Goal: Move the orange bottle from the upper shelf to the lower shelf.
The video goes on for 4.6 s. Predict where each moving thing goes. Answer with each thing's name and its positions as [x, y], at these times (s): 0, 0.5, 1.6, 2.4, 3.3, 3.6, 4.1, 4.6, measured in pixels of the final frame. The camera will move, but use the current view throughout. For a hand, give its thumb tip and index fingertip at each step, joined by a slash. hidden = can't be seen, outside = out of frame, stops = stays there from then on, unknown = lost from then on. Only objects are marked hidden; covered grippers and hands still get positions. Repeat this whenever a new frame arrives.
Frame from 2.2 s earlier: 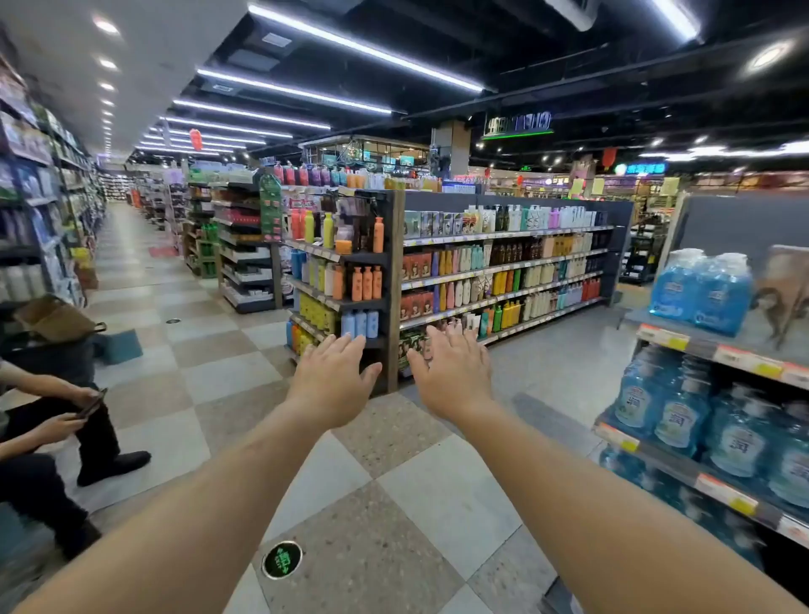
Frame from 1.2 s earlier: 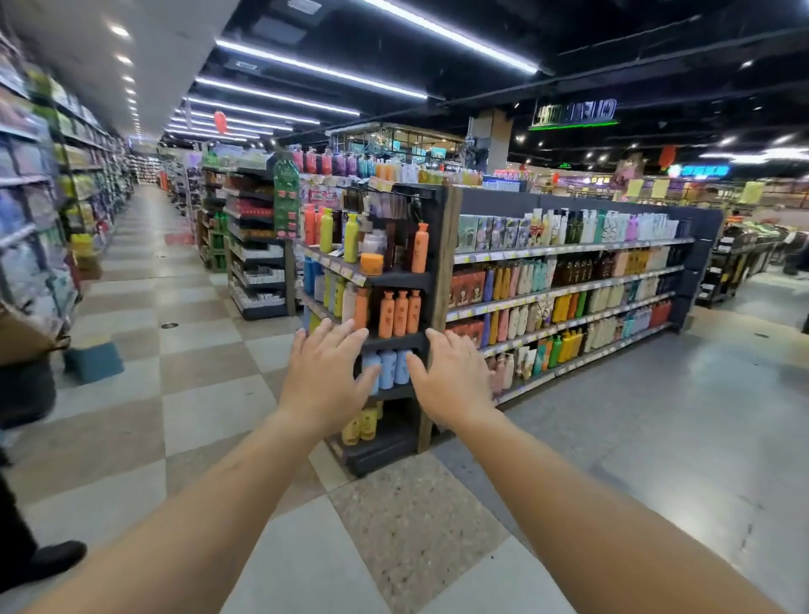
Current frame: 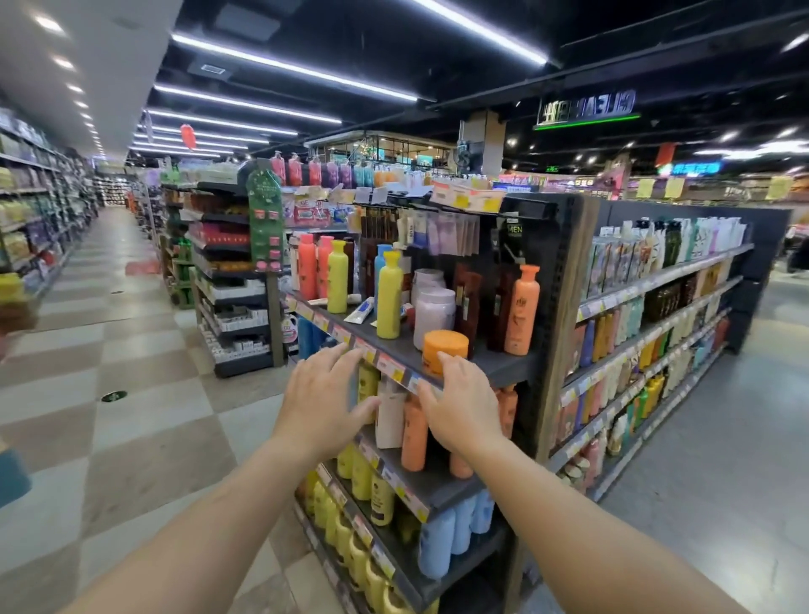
orange shampoo bottle: [522, 311] [522, 311] [522, 311] [521, 310] [532, 329] [514, 361] [452, 441] [411, 465]
left hand: [380, 394]/[361, 343] [385, 342]/[375, 311] [448, 322]/[451, 300] [480, 308]/[470, 292] [473, 316]/[464, 292] [439, 334]/[449, 313] [396, 401]/[412, 381] [399, 468]/[417, 440]
right hand: [420, 376]/[440, 350] [421, 338]/[437, 324] [483, 316]/[508, 303] [504, 312]/[535, 296] [516, 327]/[545, 311] [493, 360]/[531, 342] [434, 449]/[467, 425] [398, 479]/[421, 453]

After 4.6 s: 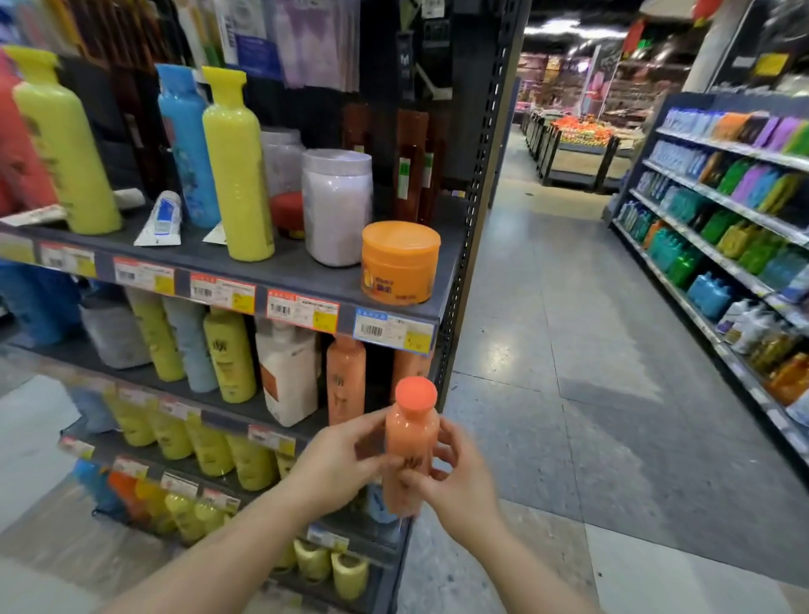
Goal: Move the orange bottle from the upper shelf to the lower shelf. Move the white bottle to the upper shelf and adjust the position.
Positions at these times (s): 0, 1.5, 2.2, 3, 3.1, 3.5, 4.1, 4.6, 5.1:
orange shampoo bottle: [410, 448] [392, 392] [374, 388] stops
white pump bottle with brown label: [288, 371] [288, 371] [288, 371] [288, 371] [288, 371] [288, 371] [281, 375] [255, 365] [121, 314]
left hand: [398, 463]/[405, 408] [344, 434]/[341, 391] [254, 315]/[232, 286] [111, 238]/[128, 221] [116, 265]/[134, 247] [178, 372]/[193, 346] [215, 370]/[223, 347] [213, 364]/[222, 321] [45, 327]/[107, 248]
right hand: [400, 478]/[421, 424] [372, 424]/[398, 399] [285, 304]/[293, 257] [206, 230]/[210, 213] [201, 284]/[190, 267] [220, 365]/[247, 339] [246, 357]/[297, 332] [210, 381]/[248, 336] [29, 330]/[77, 236]

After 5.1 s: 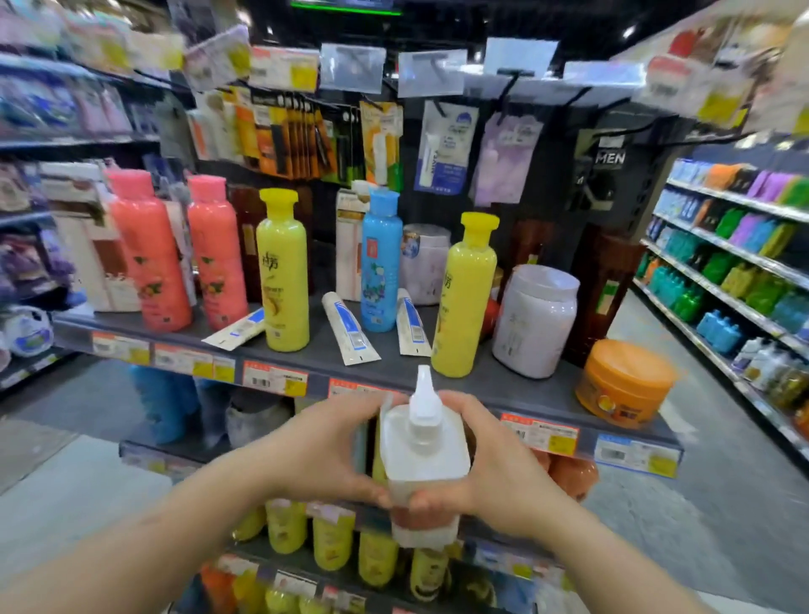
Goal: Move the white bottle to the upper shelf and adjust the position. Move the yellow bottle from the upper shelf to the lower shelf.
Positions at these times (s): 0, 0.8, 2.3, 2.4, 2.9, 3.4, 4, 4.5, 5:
white pump bottle with brown label: [423, 466] [287, 316] [358, 295] [359, 295] [359, 294] [355, 282] stops
yellow shampoo bottle: [464, 296] [464, 296] [464, 296] [464, 296] [464, 296] [465, 296] [469, 269] [419, 487] [442, 485]
white and blue tube: [349, 329] [352, 334] [411, 337] stops
left hand: [404, 502]/[424, 406] [292, 310]/[262, 253] [387, 263]/[340, 246] [388, 266]/[336, 247] [393, 280]/[328, 235] [446, 306]/[412, 254] [481, 280]/[471, 232] [433, 503]/[407, 454] [401, 500]/[384, 453]
right hand: [408, 512]/[420, 404] [352, 367]/[343, 338] [372, 391]/[395, 344] [376, 391]/[397, 345] [393, 377]/[411, 332] [453, 310]/[482, 296] [451, 287]/[491, 231] [408, 515]/[416, 439] [428, 511]/[449, 454]

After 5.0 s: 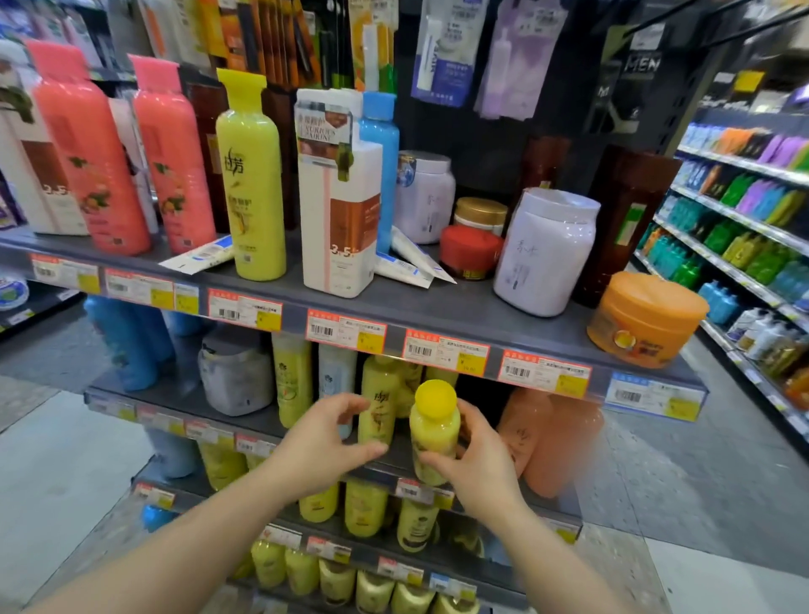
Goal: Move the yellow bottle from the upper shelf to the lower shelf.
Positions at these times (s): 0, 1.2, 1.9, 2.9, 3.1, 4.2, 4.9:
yellow shampoo bottle: [434, 432] [423, 409] [417, 422] stops
yellow shampoo bottle: [253, 177] [253, 177] [253, 177] [201, 192] [252, 290] [463, 424] [463, 425]
left hand: [388, 444]/[370, 396] [341, 434]/[329, 383] [245, 173]/[189, 117] [225, 213]/[203, 151] [279, 327]/[265, 245] [396, 458]/[386, 406] [401, 444]/[391, 397]
right hand: [418, 457]/[443, 398] [413, 414]/[436, 391] [237, 259]/[261, 215] [204, 243]/[225, 186] [240, 351]/[257, 260] [449, 423]/[477, 395] [453, 426]/[486, 397]

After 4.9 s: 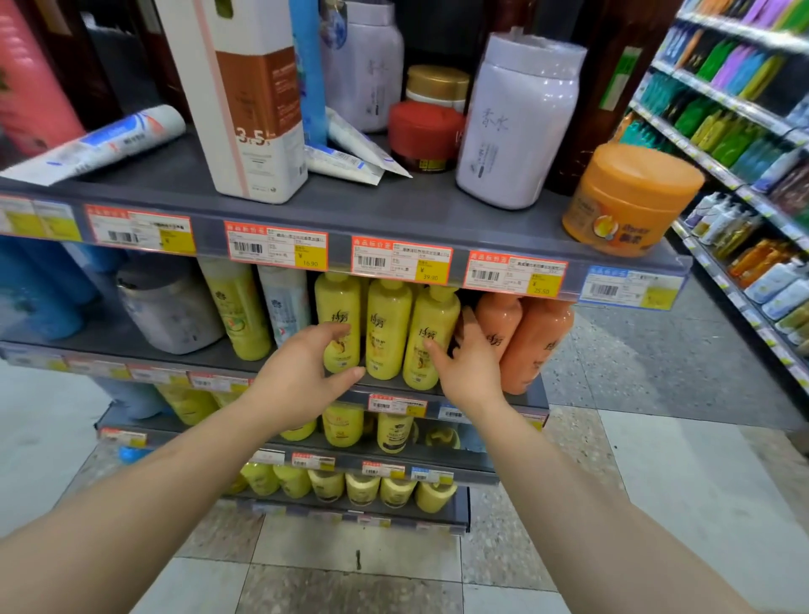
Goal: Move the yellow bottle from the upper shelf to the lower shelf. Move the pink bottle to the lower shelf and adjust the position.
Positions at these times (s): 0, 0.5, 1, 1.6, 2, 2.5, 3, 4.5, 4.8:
pink shampoo bottle: [25, 82] [25, 82] [25, 82] [25, 82] [25, 82] [25, 82] [25, 82] outside outside
left hand: [364, 366]/[349, 317] [353, 373]/[333, 323] [355, 385]/[337, 335] [334, 372]/[320, 322] [240, 284]/[218, 241] [68, 189]/[82, 156] outside outside outside
right hand: [421, 340]/[454, 306] [414, 349]/[442, 349] [433, 353]/[443, 354] [410, 378]/[418, 360] [284, 280]/[284, 255] [139, 188]/[152, 164] outside outside outside

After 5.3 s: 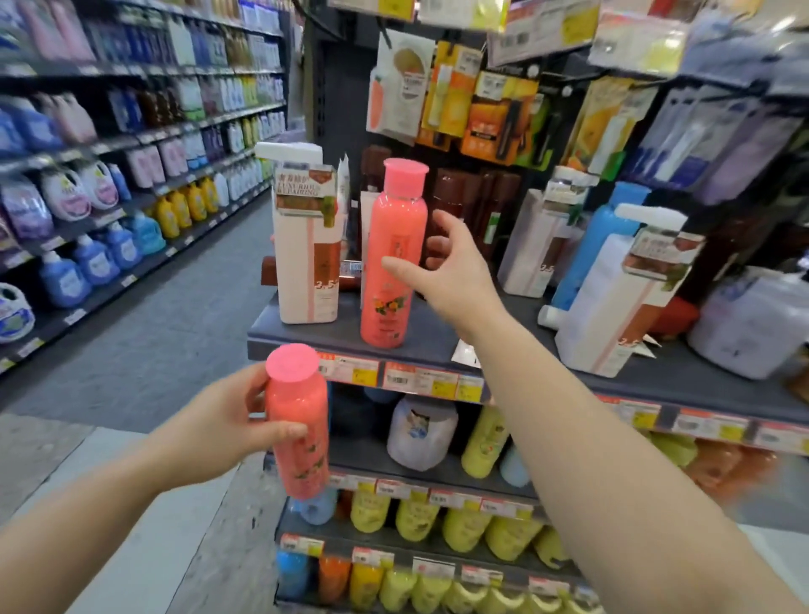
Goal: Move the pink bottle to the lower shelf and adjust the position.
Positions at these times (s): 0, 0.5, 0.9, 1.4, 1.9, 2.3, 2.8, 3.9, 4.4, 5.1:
pink shampoo bottle: [297, 420] [277, 409] [272, 411] [286, 464] [272, 472] [267, 477] [287, 470] [324, 474] [429, 447] [445, 432]
pink shampoo bottle: [393, 254] [392, 254] [406, 271] [381, 466] [367, 421] [369, 420] stops
lavender jar: [421, 432] [421, 432] [421, 432] [421, 432] [421, 432] [421, 432] [415, 431] [425, 445] [505, 527] [533, 540]
left hand: [314, 433]/[307, 376] [286, 412]/[285, 365] [277, 414]/[278, 366] [289, 475]/[290, 435] [274, 482]/[273, 443] [271, 487]/[273, 447] [294, 478]/[297, 438] [333, 486]/[336, 440] [438, 472]/[434, 418] [463, 430]/[443, 389]
right hand: [383, 260]/[435, 210] [374, 239]/[413, 196] [384, 294]/[411, 219] [370, 491]/[378, 437] [351, 420]/[373, 398] [353, 410]/[378, 397] [402, 408]/[421, 399] [412, 444]/[440, 413] [494, 533]/[526, 492] [520, 546]/[551, 504]

